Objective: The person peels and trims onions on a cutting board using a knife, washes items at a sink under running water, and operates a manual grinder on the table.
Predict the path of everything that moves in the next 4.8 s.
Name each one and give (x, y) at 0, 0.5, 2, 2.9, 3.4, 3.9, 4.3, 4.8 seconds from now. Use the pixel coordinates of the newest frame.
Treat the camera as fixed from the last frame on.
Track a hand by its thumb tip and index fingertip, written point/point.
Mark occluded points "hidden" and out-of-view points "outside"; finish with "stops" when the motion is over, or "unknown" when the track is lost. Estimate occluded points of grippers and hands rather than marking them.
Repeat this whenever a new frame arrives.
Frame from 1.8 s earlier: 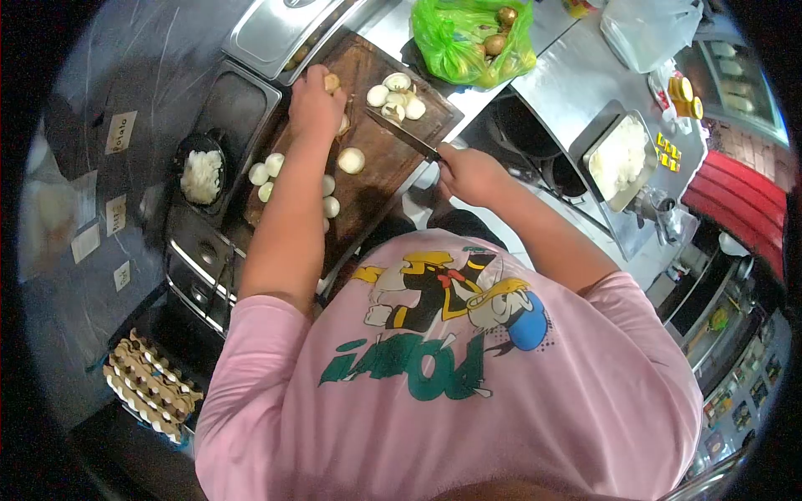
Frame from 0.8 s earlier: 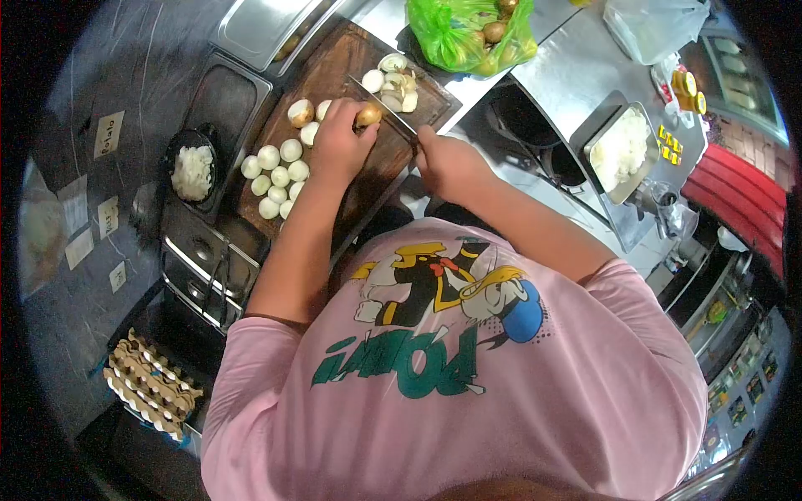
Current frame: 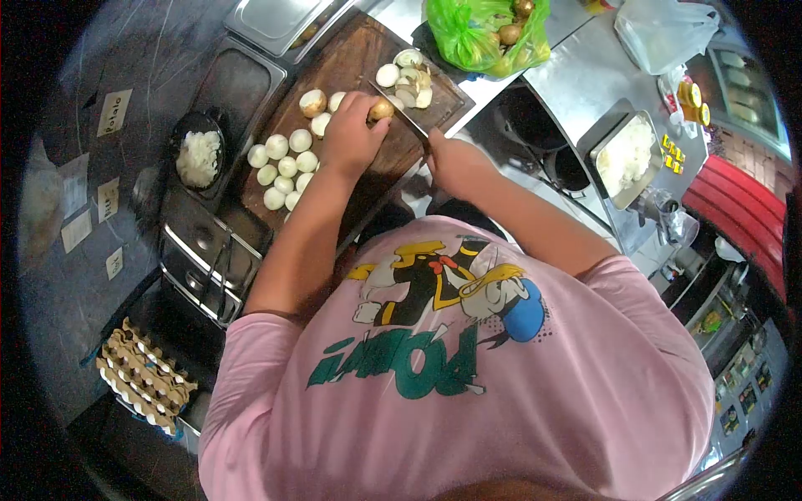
large kitchen knife: (403, 113) (413, 113) (410, 126) (491, 121) (531, 111) (534, 111) (504, 75) (446, 112)
small golden onion: (381, 109) (379, 114) (376, 118) (375, 125) stops
pile of onion trimmings: (407, 79) (407, 79) (407, 79) (407, 79) (420, 75) (391, 66) (169, 115) hidden
left hand: (387, 117)/(377, 99) (389, 124)/(380, 92) (387, 128)/(370, 107) (386, 138)/(374, 108) (444, 81)/(428, 59) (411, 57)/(405, 51) (168, 87)/(157, 101) unknown
right hand: (430, 151)/(436, 140) (444, 148)/(447, 139) (442, 161)/(447, 152) (508, 158)/(517, 155) (556, 146)/(559, 143) (566, 136)/(564, 132) (535, 105)/(531, 101) (489, 110)/(488, 100)

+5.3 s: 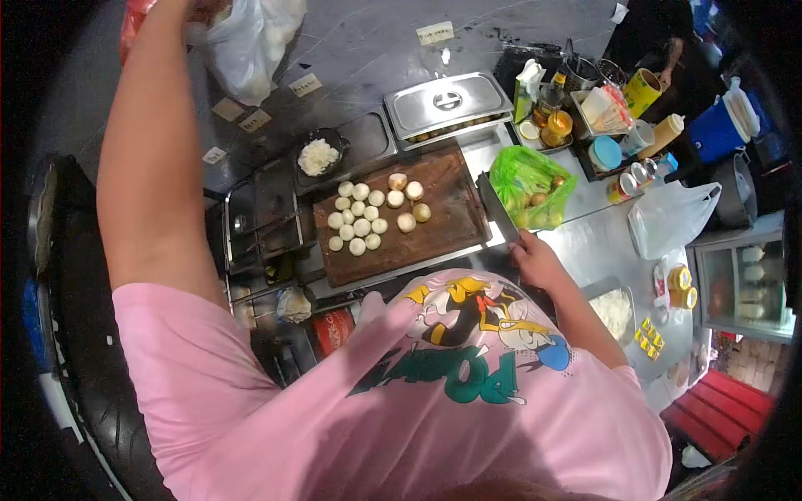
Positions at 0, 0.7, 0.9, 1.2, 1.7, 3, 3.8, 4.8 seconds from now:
large kitchen knife: (499, 213) (497, 208) (500, 217) (481, 188) (448, 155) (449, 133) (472, 119) (474, 123)
brown-skinned trimmed onion: (397, 182) (398, 180) (401, 183) (419, 184) (434, 185) (436, 176) (438, 190) (451, 206)
left hand: (230, 4)/(235, 9) (402, 175)/(398, 162) (406, 184)/(400, 169) (418, 186)/(423, 169) (427, 189)/(439, 168) (428, 188)/(438, 153) (430, 207)/(443, 166) (447, 197)/(460, 187)
right hand: (513, 243)/(514, 240) (512, 241)/(511, 247) (510, 246)/(509, 253) (487, 229)/(490, 240) (455, 204)/(464, 208) (457, 189)/(470, 192) (455, 185)/(474, 157) (466, 185)/(480, 157)

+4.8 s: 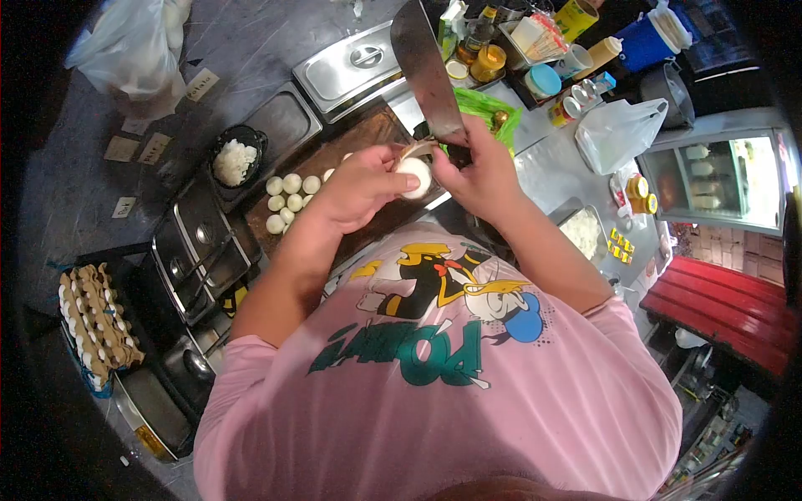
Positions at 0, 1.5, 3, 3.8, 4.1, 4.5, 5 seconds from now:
large kitchen knife: (429, 78) (505, 80) (420, 140) (431, 122) (419, 123) (440, 108) (460, 89)
small golden onion: (369, 185) (369, 185) (400, 157) (421, 174) (422, 183) (415, 159) (427, 168)
brown-skinned trimmed onion: (414, 177) (374, 215) (393, 198) (393, 198) (393, 198) (393, 198) hidden
curled brown onion peel: (419, 148) (479, 114) (489, 125) (489, 125) (489, 125) (489, 125) hidden
left hand: (413, 171)/(420, 153) (382, 223)/(373, 211) (394, 164)/(389, 149) (421, 189)/(424, 157) (419, 200)/(424, 167) (416, 177)/(415, 130) (425, 188)/(433, 138)
right hand: (433, 152)/(443, 117) (493, 103)/(505, 99) (444, 183)/(449, 182) (456, 184)/(465, 179) (451, 185)/(455, 177) (457, 178)/(461, 166) (458, 175)/(471, 133)

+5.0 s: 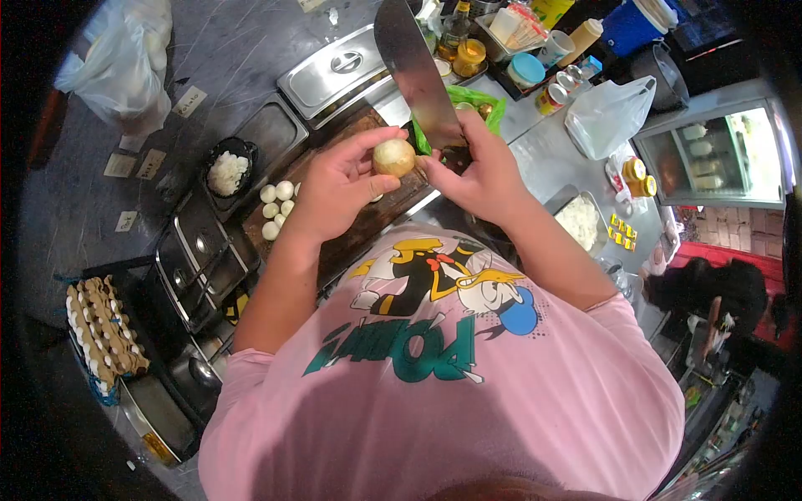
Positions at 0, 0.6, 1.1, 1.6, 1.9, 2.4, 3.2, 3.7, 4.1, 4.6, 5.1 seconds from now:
large kitchen knife: (419, 78) (427, 74) (415, 82) (405, 86) (416, 84) (424, 79) (422, 79) (426, 72) (413, 72) (447, 53) (477, 97)
small golden onion: (393, 158) (401, 170) (393, 167) (396, 167) (398, 167) (394, 168) (395, 168) (393, 173) (388, 185) (387, 174) (338, 161)
thin strip of onion peel: hidden hidden hidden hidden hidden (420, 157) (421, 149) (417, 146) (408, 147) (417, 104) (456, 126)
left hand: (395, 178)/(399, 129) (402, 189)/(410, 137) (389, 184)/(403, 139) (396, 188)/(405, 136) (398, 188)/(408, 137) (393, 188)/(405, 138) (387, 166)/(398, 140) (391, 176)/(401, 150) (386, 192)/(398, 169) (386, 184)/(395, 165) (343, 160)/(340, 153)
right hand: (425, 162)/(435, 119) (426, 152)/(440, 114) (421, 171)/(430, 126) (421, 178)/(432, 132) (427, 177)/(437, 131) (424, 161)/(441, 109) (424, 152)/(432, 110) (429, 141)/(436, 101) (423, 141)/(427, 100) (444, 99)/(456, 68) (462, 120)/(482, 114)

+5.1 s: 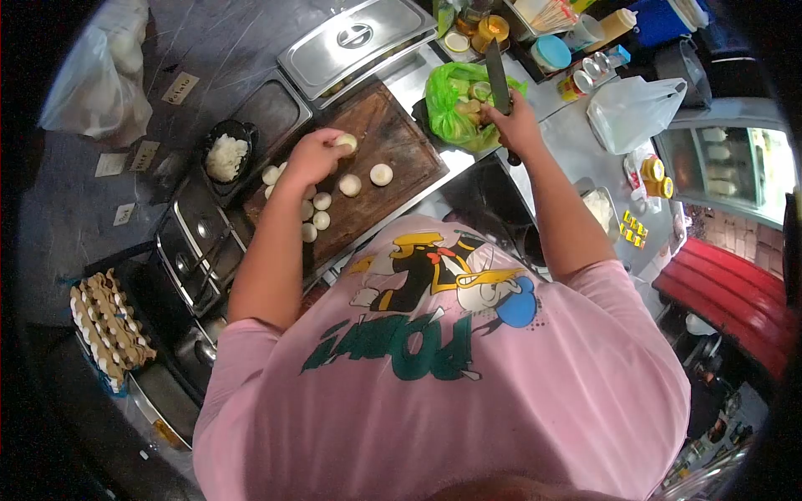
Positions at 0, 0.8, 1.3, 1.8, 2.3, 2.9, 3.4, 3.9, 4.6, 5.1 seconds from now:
large kitchen knife: (499, 81) (447, 131) (381, 124) (395, 112) (386, 104) (397, 103) (433, 85) (413, 85) (415, 83) (407, 77)
small golden onion: (345, 144) (377, 142) stops
trimmed onion with orange skin: (345, 146) (348, 143) (367, 156) (394, 174) (388, 174) (385, 171) (389, 176) stops
left hand: (349, 143)/(347, 135) (346, 155)/(344, 126) (358, 166)/(372, 137) (389, 182)/(400, 152) (387, 186)/(399, 145) (388, 193)/(397, 139) (386, 200)/(395, 137) (382, 208)/(398, 149) (383, 201)/(396, 143) (381, 202)/(398, 136)
right hand: (481, 105)/(502, 99) (460, 168)/(469, 170) (414, 172)/(423, 175) (425, 175)/(438, 174) (423, 170)/(435, 168) (427, 177)/(435, 169) (425, 174)/(442, 137) (422, 185)/(438, 136) (417, 170)/(432, 124) (412, 159)/(428, 113)

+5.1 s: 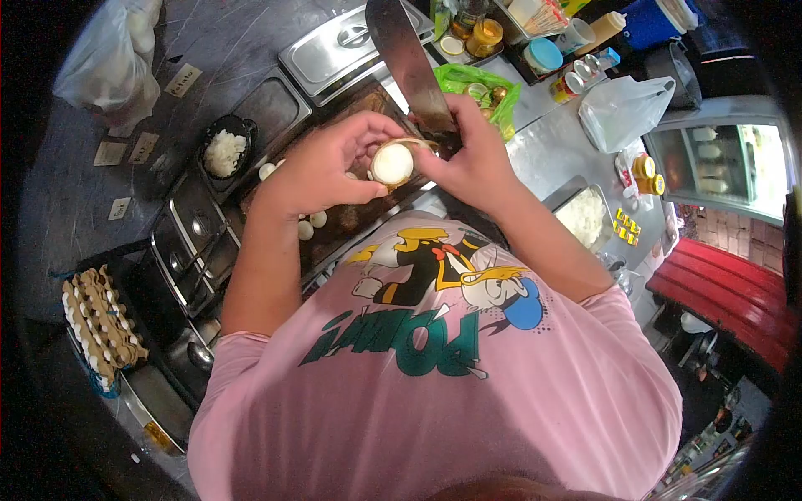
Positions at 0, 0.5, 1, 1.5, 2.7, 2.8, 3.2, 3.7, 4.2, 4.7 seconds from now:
large kitchen knife: (411, 69) (436, 60) (458, 49) (504, 58) (478, 144) (454, 144) (406, 114) (376, 107) (416, 80) (411, 74)
trimmed onion with orange skin: (392, 164) (401, 154) (401, 167) (331, 154) (360, 144) (360, 144) hidden hidden hidden hidden
pale trimmed onion: (348, 185) (348, 185) (348, 185) (348, 185) (366, 171) (387, 166) (393, 154) (368, 152) (370, 146) (373, 153)
curled orange onion peel: (411, 142) (416, 124) (429, 111) (477, 111) hidden hidden hidden hidden hidden hidden
left hand: (385, 188)/(402, 125) (405, 144)/(416, 133) (404, 172)/(406, 158) (337, 156)/(328, 148) (376, 182)/(364, 157) (392, 181)/(386, 150) (393, 177)/(400, 143) (366, 178)/(380, 139) (368, 175)/(387, 118) (367, 183)/(389, 125)
right hand: (415, 147)/(430, 103) (423, 131)/(443, 93) (444, 98)/(465, 69) (487, 86)/(504, 78) (500, 174)/(503, 180) (487, 177)/(491, 180) (435, 171)/(445, 171) (406, 174)/(416, 170) (403, 164)/(427, 135) (401, 153)/(431, 115)

